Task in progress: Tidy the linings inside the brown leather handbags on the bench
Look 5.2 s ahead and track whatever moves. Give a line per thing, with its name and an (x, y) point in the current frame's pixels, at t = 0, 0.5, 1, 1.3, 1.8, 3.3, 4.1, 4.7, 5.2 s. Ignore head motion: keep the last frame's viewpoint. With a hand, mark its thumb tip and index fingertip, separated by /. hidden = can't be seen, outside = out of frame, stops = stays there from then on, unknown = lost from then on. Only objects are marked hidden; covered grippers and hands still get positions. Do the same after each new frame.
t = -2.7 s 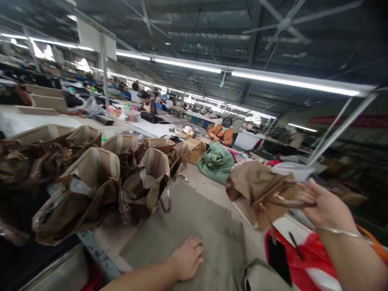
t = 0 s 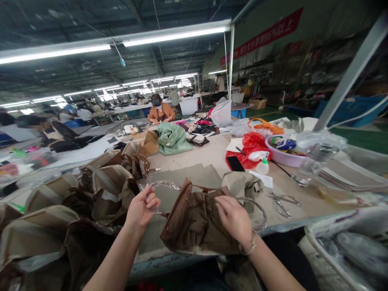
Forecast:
brown leather handbag: (200, 221) (201, 197) (194, 205) (196, 204) (196, 207) (194, 210) (193, 210) (194, 209) (196, 206)
left hand: (150, 187)/(153, 191) (134, 180)/(143, 182) (165, 205)/(170, 202) (185, 200)/(176, 184) (182, 198)/(177, 189) (178, 191)/(180, 193) (177, 191)/(178, 194) (179, 191)/(181, 186) (177, 186)/(175, 194)
right hand: (221, 207)/(217, 201) (266, 207)/(262, 195) unknown

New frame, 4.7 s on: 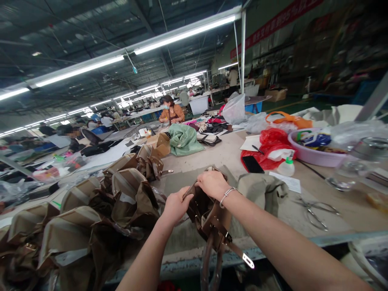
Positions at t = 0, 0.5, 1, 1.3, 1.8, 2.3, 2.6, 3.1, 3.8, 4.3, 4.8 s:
brown leather handbag: (207, 215) (209, 211) (210, 210) (210, 210) (210, 209) (210, 209) (209, 210) (209, 206) stops
left hand: (191, 195)/(193, 190) (189, 190)/(187, 198) (190, 191)/(187, 200) (190, 190)/(186, 200) (194, 193)/(188, 196) (203, 179)/(199, 183) (202, 178)/(198, 182) (203, 178)/(199, 183) (204, 179)/(200, 184) (210, 181)/(205, 179) (209, 170)/(206, 174)
right hand: (196, 183)/(202, 185) (204, 190)/(207, 185) (205, 178)/(208, 177) (204, 177)/(203, 171) (204, 177)/(205, 176) (206, 183)/(207, 169) (210, 184)/(213, 180) (214, 170)/(215, 173) (213, 169)/(213, 166) (212, 168)/(214, 170) (213, 178)/(218, 171)

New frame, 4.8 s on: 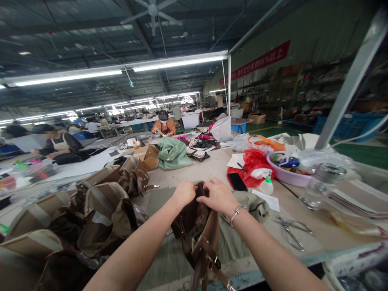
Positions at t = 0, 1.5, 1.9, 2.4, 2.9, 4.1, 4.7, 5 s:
brown leather handbag: (196, 229) (195, 226) (195, 226) (195, 224) (196, 222) (198, 249) (203, 258) (203, 255)
right hand: (199, 197)/(205, 189) (202, 183)/(205, 184) (203, 183)/(204, 184) (199, 188)/(204, 180) (212, 241)/(212, 215) (242, 222)/(221, 205) (239, 222)/(224, 203) (230, 222)/(224, 206)

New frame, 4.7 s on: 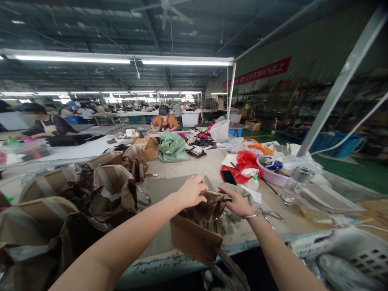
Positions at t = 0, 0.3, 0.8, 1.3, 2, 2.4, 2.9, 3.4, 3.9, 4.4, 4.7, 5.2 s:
brown leather handbag: (198, 226) (198, 223) (198, 222) (200, 223) (199, 220) (199, 220) (199, 220) (199, 222) (196, 221) stops
left hand: (207, 202)/(206, 194) (207, 198)/(207, 192) (206, 196)/(206, 194) (211, 197)/(214, 193) (208, 192)/(204, 193) (207, 190)/(204, 191) (206, 189)/(203, 191) (207, 189)/(203, 191) (202, 192)/(198, 192) (199, 188)/(193, 190) stops
right hand: (228, 204)/(217, 189) (222, 201)/(218, 190) (217, 195)/(215, 194) (218, 193)/(217, 196) (218, 192)/(218, 196) (218, 191)/(217, 197) (213, 190)/(211, 191) (213, 192)/(212, 191) (210, 189)/(209, 191) (211, 188)/(210, 191) (210, 188)/(210, 193) (206, 188)/(205, 187)

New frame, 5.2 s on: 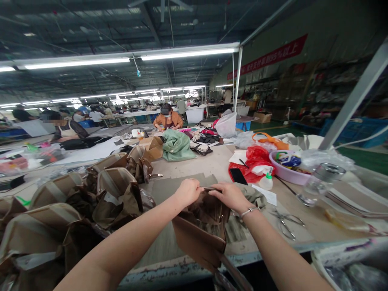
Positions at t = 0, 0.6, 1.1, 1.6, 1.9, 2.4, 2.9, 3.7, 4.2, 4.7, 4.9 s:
brown leather handbag: (201, 226) (203, 225) (203, 226) (202, 229) (200, 230) (202, 229) (205, 233) (205, 235) (204, 235) (205, 227) (206, 220)
left hand: (203, 189)/(198, 191) (198, 195)/(198, 191) (199, 191)/(194, 192) (198, 189)/(194, 190) (197, 191)/(193, 191) (188, 201)/(194, 185) (202, 198)/(203, 193) (204, 193)/(200, 192) (204, 193)/(200, 193) (189, 204)/(191, 187) (182, 195)/(191, 182)
right hand: (212, 192)/(212, 190) (213, 191)/(216, 196) (215, 194)/(219, 201) (214, 200)/(214, 196) (206, 192)/(211, 197) (212, 197)/(219, 204) (216, 199)/(222, 206) (216, 200)/(222, 207) (208, 206)/(219, 208) (207, 193)/(214, 200) (208, 194)/(215, 200)

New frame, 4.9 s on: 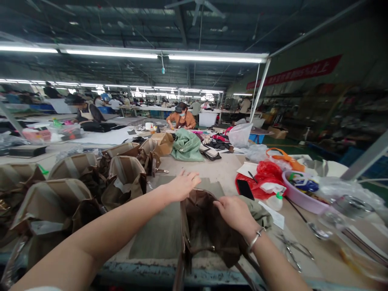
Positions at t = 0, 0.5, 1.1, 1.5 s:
left hand: (189, 197)/(200, 186) (208, 197)/(210, 196) (213, 195)/(208, 194) (213, 194)/(208, 194)

